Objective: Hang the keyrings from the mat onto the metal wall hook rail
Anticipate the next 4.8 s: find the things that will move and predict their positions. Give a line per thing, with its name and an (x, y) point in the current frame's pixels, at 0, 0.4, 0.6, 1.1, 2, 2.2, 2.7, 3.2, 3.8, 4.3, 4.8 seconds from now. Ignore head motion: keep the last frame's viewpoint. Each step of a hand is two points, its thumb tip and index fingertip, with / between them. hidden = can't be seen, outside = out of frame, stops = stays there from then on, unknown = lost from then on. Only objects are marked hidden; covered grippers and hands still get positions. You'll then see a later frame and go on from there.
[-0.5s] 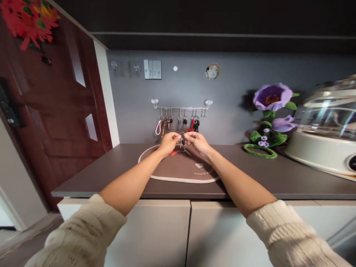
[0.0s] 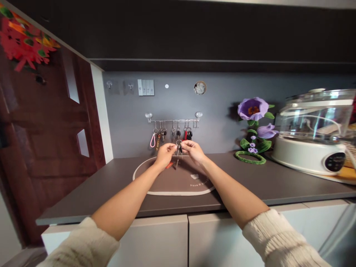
keyring with black and silver keys: (179, 149) (190, 139) (195, 136) (195, 136) (196, 139) (195, 135) stops
keyring with red-orange tag: (170, 165) (170, 165) (170, 165) (170, 165) (170, 165) (170, 165) (170, 165) (169, 163) (171, 159) (175, 153) (189, 143)
left hand: (178, 146)/(177, 147) (177, 148)/(177, 151) (176, 148)/(176, 151) (175, 148)/(175, 151) (170, 147)/(171, 150) (168, 146)/(169, 150) (165, 150)/(167, 151) (164, 152)/(166, 153) (167, 151)/(168, 152) (170, 150)/(171, 151) (175, 151)/(176, 154)
right hand: (182, 144)/(182, 145) (192, 133)/(193, 135) (196, 129)/(196, 129) (195, 128)/(197, 128) (197, 136)/(199, 133) (199, 139)/(202, 134) (173, 155)/(172, 155) (171, 161)/(172, 161) (172, 154)/(174, 155) (176, 147)/(178, 148) (189, 137)/(189, 139)

